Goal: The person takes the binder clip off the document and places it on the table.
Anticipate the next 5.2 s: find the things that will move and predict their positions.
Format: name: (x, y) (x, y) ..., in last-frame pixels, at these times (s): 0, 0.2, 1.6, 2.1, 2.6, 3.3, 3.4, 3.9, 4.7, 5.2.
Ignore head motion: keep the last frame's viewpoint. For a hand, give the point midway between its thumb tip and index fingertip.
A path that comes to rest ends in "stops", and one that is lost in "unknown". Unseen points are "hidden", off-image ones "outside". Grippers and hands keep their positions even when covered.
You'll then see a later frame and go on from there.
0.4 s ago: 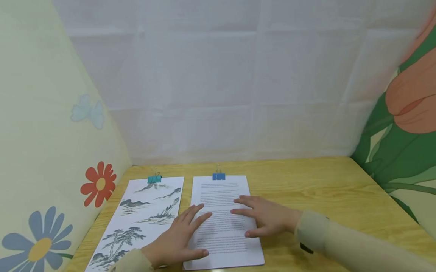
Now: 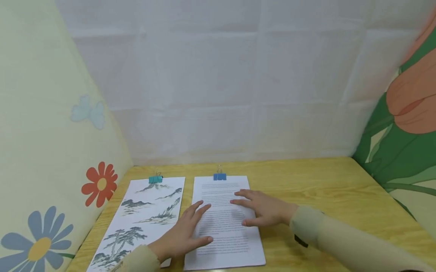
left hand: (205, 219) (204, 216) (202, 204) (196, 195) (186, 188) (188, 192) (191, 190) stops

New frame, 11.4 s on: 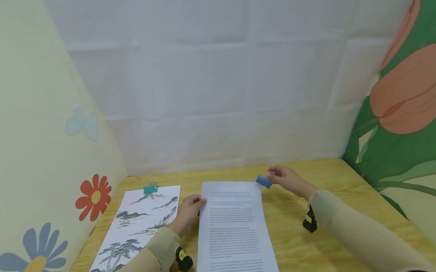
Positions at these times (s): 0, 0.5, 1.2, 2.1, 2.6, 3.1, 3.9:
printed text document stack: (236, 227) (241, 229) (253, 231) (258, 232) (259, 233) (259, 233) (261, 236)
blue binder clip: (264, 181) (277, 192) (288, 199) (295, 207) stops
left hand: (199, 200) (204, 201) (214, 202) (220, 201) (221, 201) (217, 197) (200, 196)
right hand: (260, 172) (271, 183) (282, 190) (287, 197) (287, 196) (287, 191) (256, 181)

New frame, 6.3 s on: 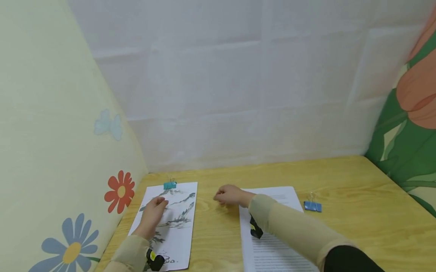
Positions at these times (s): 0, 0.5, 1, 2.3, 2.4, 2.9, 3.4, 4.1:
landscape painting paper stack: (163, 224) (163, 224) (163, 224) (172, 222) (172, 222) (173, 221) (178, 223) (187, 224)
teal binder clip: (170, 185) (170, 185) (170, 185) (174, 184) (174, 185) (174, 184) (179, 185) (185, 186)
left hand: (158, 199) (147, 203) (139, 208) (137, 209) (136, 209) (137, 209) (143, 209) (150, 209)
right hand: (207, 198) (203, 202) (200, 206) (194, 213) (194, 213) (195, 212) (200, 211) (207, 210)

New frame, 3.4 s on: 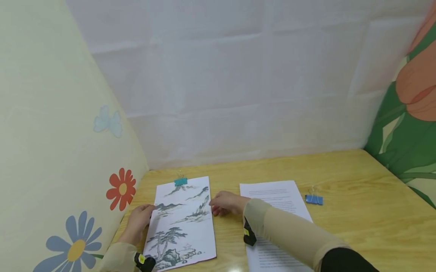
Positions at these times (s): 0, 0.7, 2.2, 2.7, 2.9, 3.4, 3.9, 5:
landscape painting paper stack: (181, 219) (190, 220) (201, 222) (201, 221) (201, 221) (201, 222) (203, 222) (205, 222)
teal binder clip: (181, 181) (187, 182) (198, 183) (199, 182) (198, 182) (198, 179) (204, 176) (208, 178)
left hand: (145, 206) (152, 206) (168, 203) (169, 198) (169, 199) (168, 199) (171, 197) (174, 197)
right hand: (203, 207) (210, 206) (224, 211) (223, 210) (223, 210) (224, 193) (212, 172) (201, 171)

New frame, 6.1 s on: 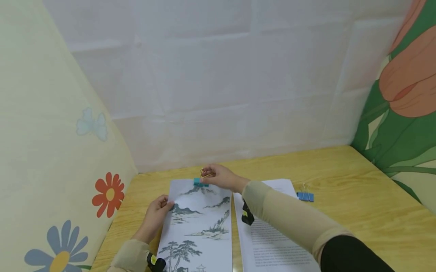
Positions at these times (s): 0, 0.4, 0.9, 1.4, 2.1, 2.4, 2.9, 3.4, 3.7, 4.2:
teal binder clip: (201, 182) (201, 183) (200, 179) (203, 175) (219, 177) (227, 179) (246, 179) (263, 181) (270, 182) (285, 181)
right hand: (193, 176) (192, 175) (194, 171) (198, 167) (213, 169) (221, 170) (240, 169) (256, 172) (264, 172) (278, 172)

